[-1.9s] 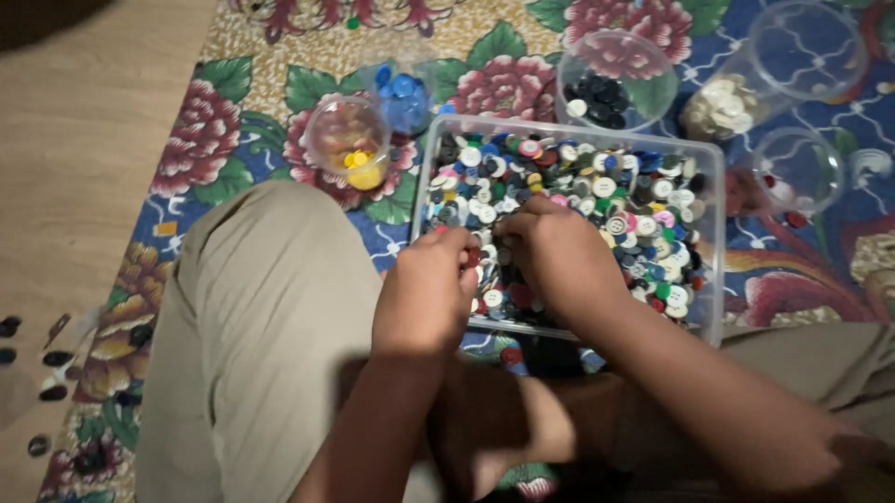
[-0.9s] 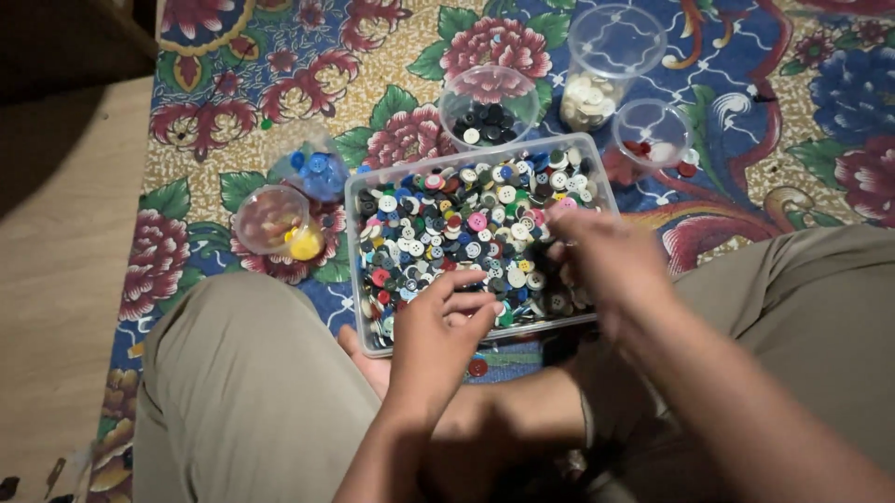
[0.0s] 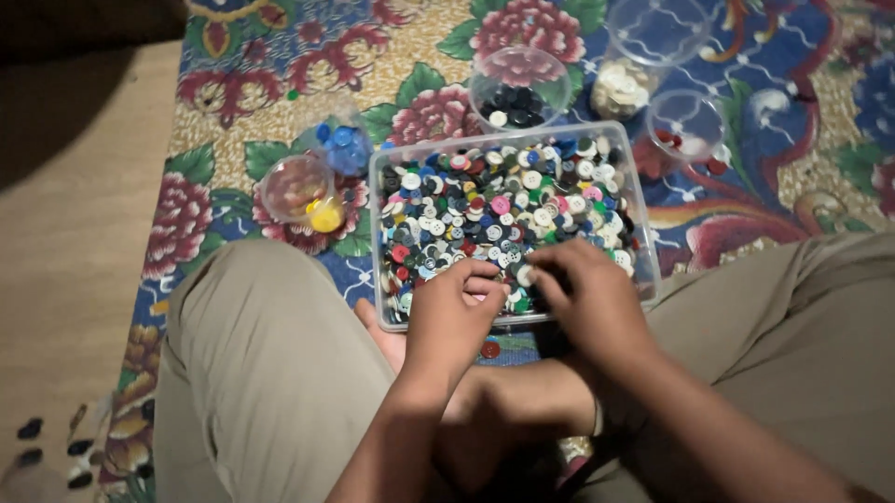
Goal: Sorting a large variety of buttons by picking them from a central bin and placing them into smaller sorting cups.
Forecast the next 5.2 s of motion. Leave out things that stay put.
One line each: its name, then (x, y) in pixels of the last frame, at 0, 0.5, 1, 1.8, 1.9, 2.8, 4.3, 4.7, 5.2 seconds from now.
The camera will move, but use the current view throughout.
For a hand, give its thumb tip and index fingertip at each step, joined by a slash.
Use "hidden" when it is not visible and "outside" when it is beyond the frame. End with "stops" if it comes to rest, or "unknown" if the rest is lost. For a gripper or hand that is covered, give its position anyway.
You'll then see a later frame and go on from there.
coral red button: hidden hidden hidden hidden hidden hidden (541, 262) (551, 271) (628, 196)
left hand: (501, 294)/(497, 278) (499, 290)/(490, 272) (495, 291)/(492, 281) (488, 277)/(490, 271) (472, 266)/(469, 256) (541, 325)/(526, 328) (545, 273)/(525, 259) (551, 274)/(551, 260) (548, 299)/(544, 274)
right hand: (535, 281)/(530, 263) (520, 293)/(525, 270) (524, 304)/(523, 278) (544, 264)/(543, 254) (545, 256)/(542, 240) (561, 309)/(560, 306) (542, 289)/(537, 279) (563, 272)/(553, 284) (639, 197)/(635, 208)

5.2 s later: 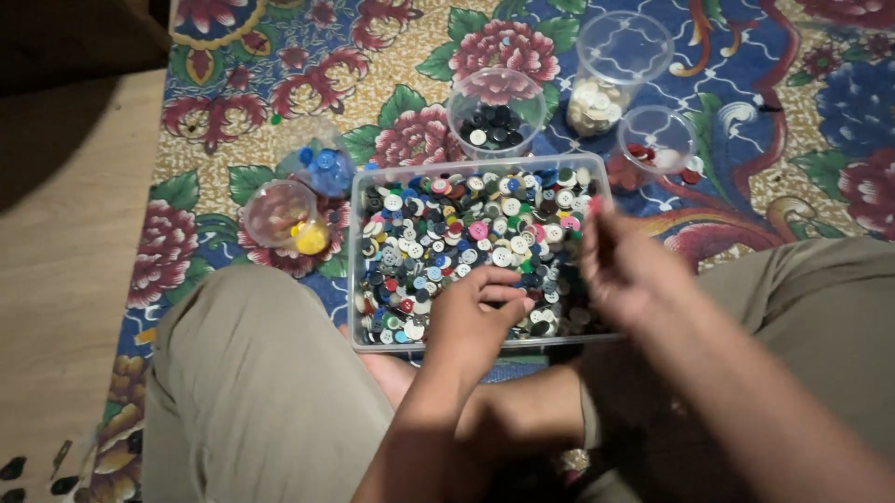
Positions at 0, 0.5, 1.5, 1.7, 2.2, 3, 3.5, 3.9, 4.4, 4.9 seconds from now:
pink and white button: (441, 186) (441, 186) (441, 186) (438, 185) hidden hidden hidden (687, 142) hidden hidden
left hand: (523, 311)/(519, 286) (520, 315)/(517, 295) (419, 223)/(411, 208) (450, 200)/(437, 182) (462, 206)/(458, 196) (500, 292)/(503, 282) (497, 320)/(493, 285) (496, 326)/(495, 290) (493, 324)/(493, 288) (478, 307)/(471, 285)
right hand: (607, 206)/(603, 217) (589, 194)/(579, 213) (514, 278)/(515, 259) (509, 285)/(512, 265) (506, 277)/(512, 261) (513, 291)/(504, 277) (612, 200)/(599, 212) (691, 136)/(642, 161) (542, 243)/(539, 231) (515, 296)/(509, 270)

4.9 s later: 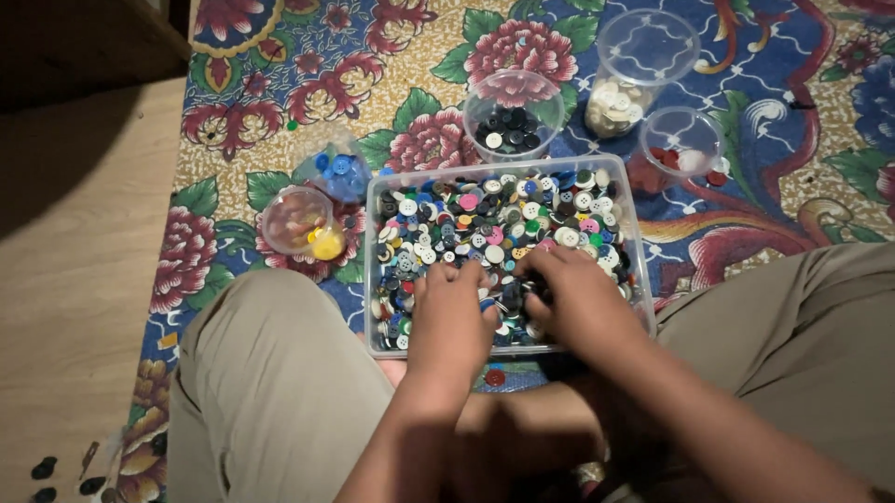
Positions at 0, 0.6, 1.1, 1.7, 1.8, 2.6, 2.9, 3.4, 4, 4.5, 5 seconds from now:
dark red button: hidden hidden hidden hidden hidden hidden (542, 306) (565, 265) hidden hidden hidden
left hand: (492, 310)/(485, 289) (399, 271)/(391, 247) (442, 291)/(441, 272) (437, 286)/(437, 272) (437, 289)/(438, 275) (482, 303)/(474, 275) (487, 262)/(478, 246) (502, 285)/(501, 271) (497, 300)/(500, 281) (492, 296)/(496, 284) (460, 302)/(471, 284)
right hand: (529, 300)/(523, 273) (532, 292)/(521, 272) (559, 298)/(548, 283) (503, 294)/(496, 285) (503, 294)/(496, 285) (546, 299)/(544, 295) (544, 325)/(554, 315) (574, 284)/(567, 281) (679, 155)/(659, 159) (526, 276)/(530, 240) (550, 284)/(536, 268)

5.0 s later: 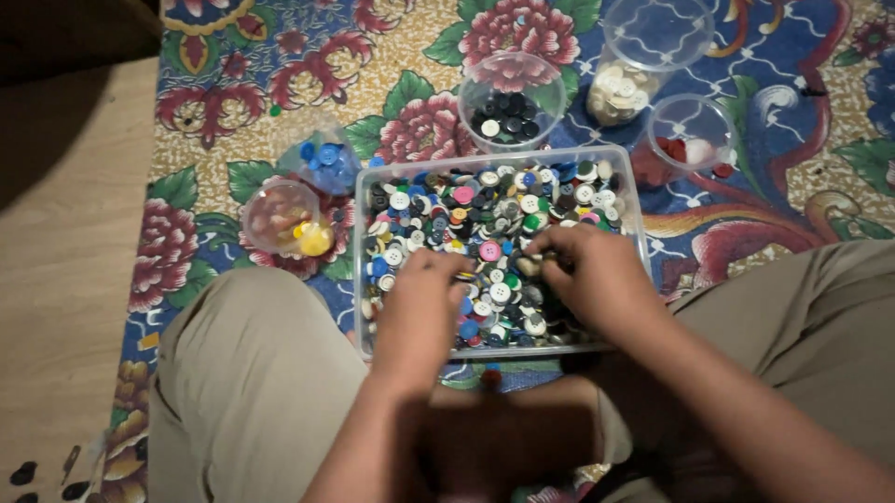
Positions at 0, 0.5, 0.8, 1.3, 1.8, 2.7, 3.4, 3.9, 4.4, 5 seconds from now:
white button: hidden hidden hidden hidden (526, 287) (542, 274) (583, 243) (609, 145) hidden hidden
left hand: (458, 293)/(469, 274) (488, 315)/(470, 251) (437, 285)/(452, 258) (438, 281)/(445, 247) (459, 295)/(465, 276) (510, 317)/(510, 291) (533, 306)/(527, 282) (524, 308)/(521, 277) (519, 309)/(516, 276) (453, 292)/(467, 282)
right hand: (550, 273)/(536, 256) (527, 325)/(513, 293) (542, 300)/(536, 285) (522, 311)/(513, 301) (528, 299)/(518, 290) (556, 300)/(544, 277) (582, 249)/(578, 238) (622, 150)/(609, 163) (615, 169)/(601, 117) (581, 260)/(571, 239)

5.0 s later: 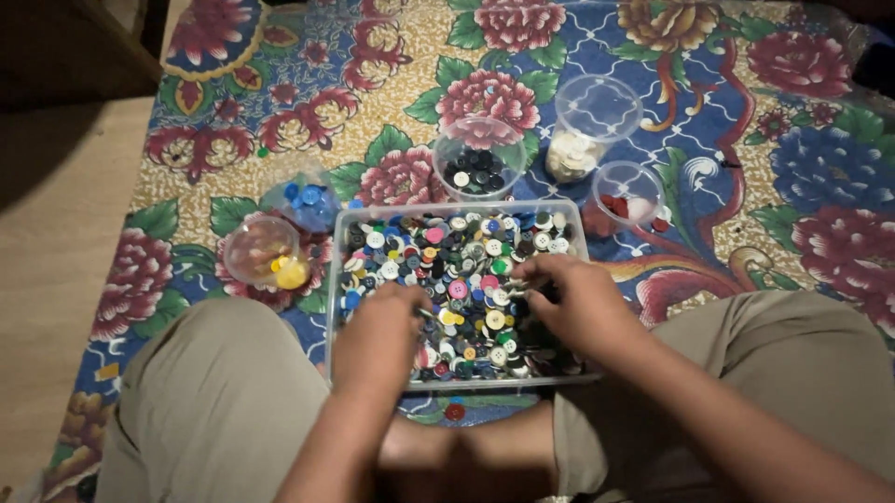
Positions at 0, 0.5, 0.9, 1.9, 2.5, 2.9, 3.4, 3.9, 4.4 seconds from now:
off-white button: hidden hidden hidden hidden hidden hidden (495, 305) (489, 326) (488, 322)
left hand: (415, 325)/(427, 316) (421, 339)/(426, 318) (405, 327)/(408, 307) (413, 294)/(418, 300) (401, 284)/(399, 278) (385, 283)/(390, 278) (409, 327)/(405, 307) (428, 328)/(441, 306) (450, 322)/(447, 319)
right hand: (528, 299)/(520, 280) (507, 340)/(500, 325) (493, 300)/(488, 270) (495, 333)/(478, 316) (517, 330)/(504, 312) (482, 301)/(477, 256) (502, 314)/(498, 300) (494, 339)/(492, 322) (491, 334)/(484, 314)

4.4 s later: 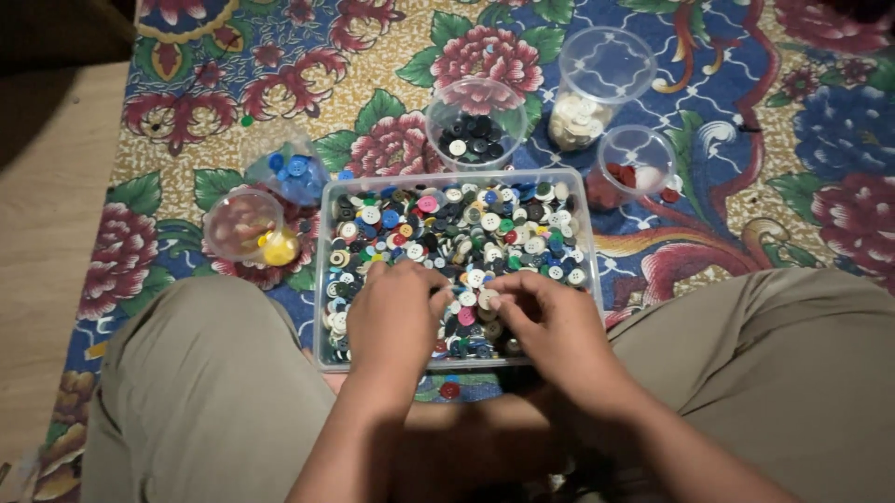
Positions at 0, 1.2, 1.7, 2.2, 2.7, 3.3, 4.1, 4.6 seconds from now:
off-white button: (488, 299) (617, 67) hidden hidden hidden hidden hidden hidden
left hand: (449, 298)/(446, 295) (460, 318)/(473, 285) (460, 335)/(451, 295) (392, 296)/(390, 271) (427, 335)/(403, 293) (413, 339)/(423, 288) (387, 296)/(387, 253) (414, 297)/(423, 278)
right hand: (491, 312)/(485, 290) (647, 63)/(624, 76) (487, 302)/(495, 257) (521, 285)/(516, 265) (498, 346)/(495, 290) (510, 329)/(504, 303) (508, 291)/(495, 267) (462, 318)/(456, 292)

